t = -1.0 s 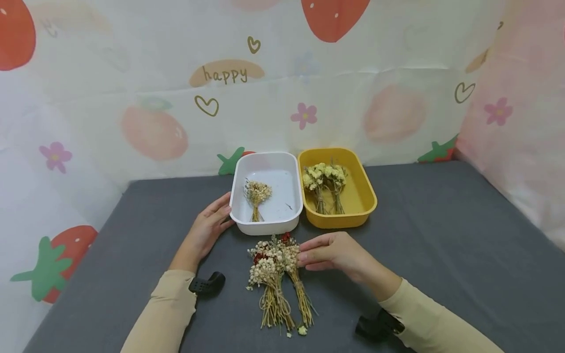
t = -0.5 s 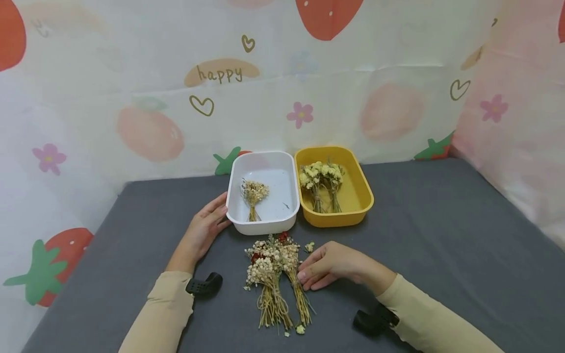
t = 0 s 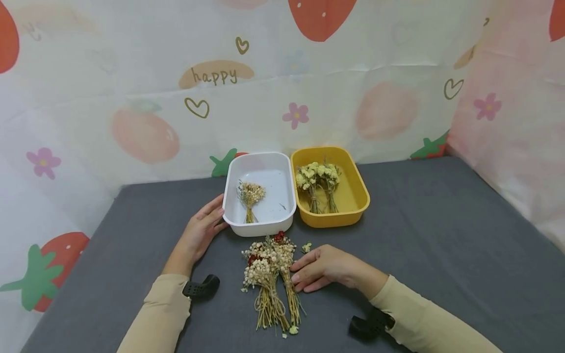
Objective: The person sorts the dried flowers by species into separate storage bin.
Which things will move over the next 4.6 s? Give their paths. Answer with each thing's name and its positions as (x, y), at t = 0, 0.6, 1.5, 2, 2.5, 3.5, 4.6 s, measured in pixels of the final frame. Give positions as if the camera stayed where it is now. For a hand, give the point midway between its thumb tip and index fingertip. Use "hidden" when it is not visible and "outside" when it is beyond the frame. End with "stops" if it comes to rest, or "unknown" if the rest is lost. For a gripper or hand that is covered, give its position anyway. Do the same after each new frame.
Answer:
slim dried bouquet with red buds: (285, 272) (284, 273) (276, 274) (284, 271) (285, 272) (291, 245) (275, 179)
right hand: (289, 267) (283, 263) (281, 264) (280, 264) (282, 265) (288, 241) (272, 183)

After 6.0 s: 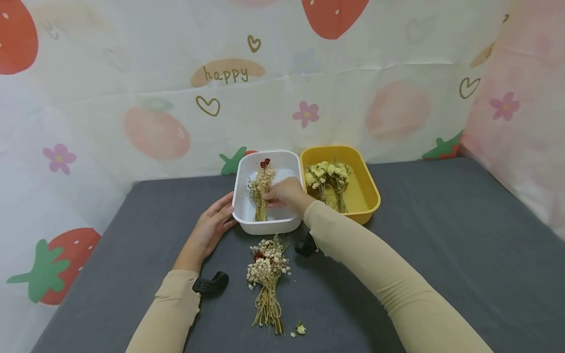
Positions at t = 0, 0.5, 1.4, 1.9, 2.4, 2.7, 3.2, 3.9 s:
slim dried bouquet with red buds: (262, 188) (264, 192) (270, 192) (273, 195) stops
right hand: (264, 193) (264, 197) (264, 199) (275, 192) (289, 222) (292, 234) (287, 255) (278, 280)

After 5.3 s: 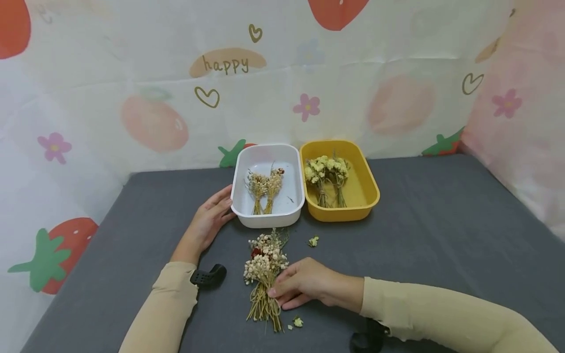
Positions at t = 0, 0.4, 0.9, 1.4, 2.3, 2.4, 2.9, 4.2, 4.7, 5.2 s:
full cream and red dried bouquet: (267, 278) (274, 275) (274, 238) (265, 197) (262, 178) (261, 179) (260, 188) stops
twine-tied cream dried bouquet: (258, 297) (258, 297) (258, 297) (258, 297) (258, 297) (258, 297) (258, 297) (258, 297) (258, 297) (261, 274)
right hand: (268, 283) (274, 276) (273, 240) (264, 201) (259, 181) (258, 183) (257, 192) (270, 227) (272, 260) (260, 270)

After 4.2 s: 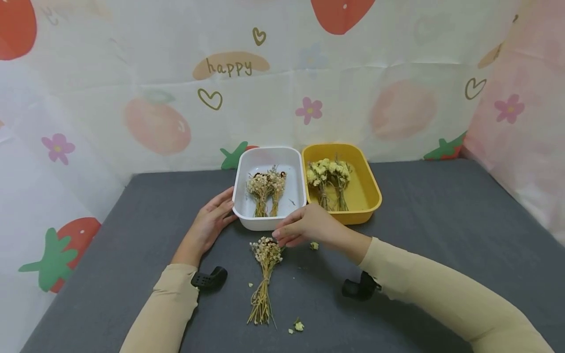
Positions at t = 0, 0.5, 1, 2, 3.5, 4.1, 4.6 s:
twine-tied cream dried bouquet: (265, 277) (265, 277) (264, 277) (265, 278) (271, 277) (272, 230) hidden
right hand: (271, 229) (273, 262) (261, 273) (262, 271) (270, 263) (272, 223) unknown

